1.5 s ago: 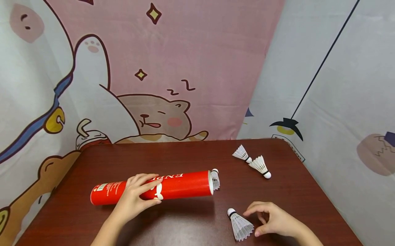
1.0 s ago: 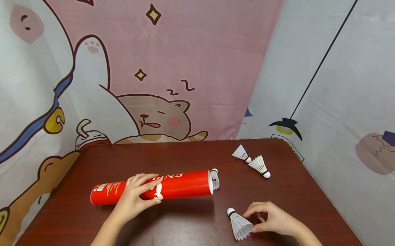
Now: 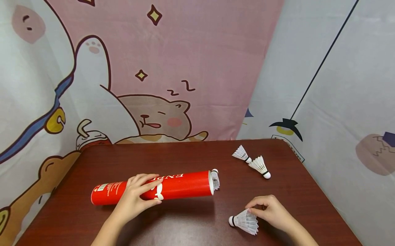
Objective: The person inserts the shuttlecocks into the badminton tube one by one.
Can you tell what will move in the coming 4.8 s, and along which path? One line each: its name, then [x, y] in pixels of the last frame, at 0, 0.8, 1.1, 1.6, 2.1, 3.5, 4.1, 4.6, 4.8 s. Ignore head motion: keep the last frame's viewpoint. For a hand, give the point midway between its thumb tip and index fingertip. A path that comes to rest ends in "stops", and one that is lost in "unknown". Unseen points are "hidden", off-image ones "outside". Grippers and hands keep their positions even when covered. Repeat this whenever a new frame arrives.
white plastic shuttlecock: [245, 221] [237, 196] [234, 188] [224, 183] [215, 185] hidden hidden hidden hidden
right hand: [252, 210] [248, 187] [246, 179] [234, 174] [221, 176] [214, 179] [224, 176] [222, 180] [222, 181]

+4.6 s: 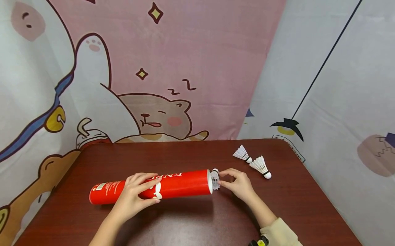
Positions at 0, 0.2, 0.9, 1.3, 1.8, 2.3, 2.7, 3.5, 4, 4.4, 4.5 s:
white plastic shuttlecock: [215, 180] [216, 179] [216, 179] [221, 184] [229, 176] [228, 176] [222, 181] [213, 183] [212, 185] hidden hidden
right hand: [223, 179] [222, 181] [225, 179] [230, 177] [240, 169] [242, 169] [233, 173] [216, 178] [214, 179] [209, 183] [210, 183]

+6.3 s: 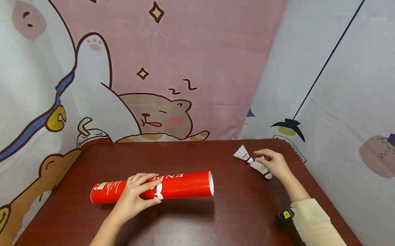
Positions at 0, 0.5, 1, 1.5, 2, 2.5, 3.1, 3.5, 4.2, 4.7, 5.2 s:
white feather shuttlecock: [261, 168] [261, 168] [265, 171] [268, 172] [262, 167] [253, 164] [237, 168] [224, 173] [215, 182] [211, 180] hidden
right hand: [259, 156] [264, 159] [268, 162] [272, 165] [272, 166] [267, 167] [250, 174] [238, 179] [223, 194] [218, 191] [212, 191]

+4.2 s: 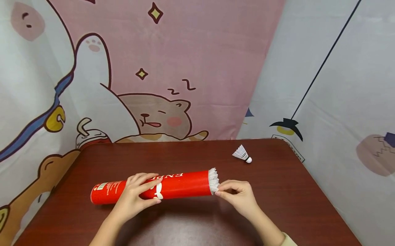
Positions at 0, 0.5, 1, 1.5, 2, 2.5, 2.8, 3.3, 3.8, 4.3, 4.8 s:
right hand: [222, 194] [217, 191] [211, 190] [215, 187] [232, 167] [243, 154] [245, 149] [245, 147] [243, 147] [245, 148] [247, 151]

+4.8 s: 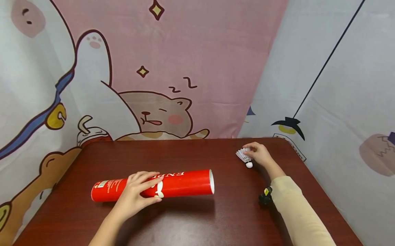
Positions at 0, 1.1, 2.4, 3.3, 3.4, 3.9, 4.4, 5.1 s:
white plastic shuttlecock: [244, 157] [248, 155] [236, 158] [219, 170] [218, 171] [215, 174] [210, 177] hidden
right hand: [248, 150] [256, 154] [249, 162] [232, 176] [230, 177] [226, 183] [216, 185] [212, 186]

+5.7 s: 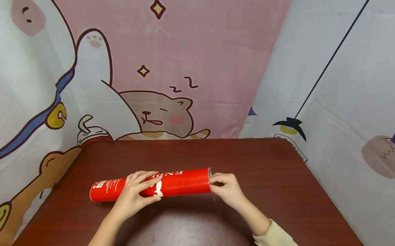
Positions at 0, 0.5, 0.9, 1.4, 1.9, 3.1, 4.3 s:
right hand: [211, 187] [212, 186] [216, 183] [226, 178] [239, 174] [257, 175] [259, 175]

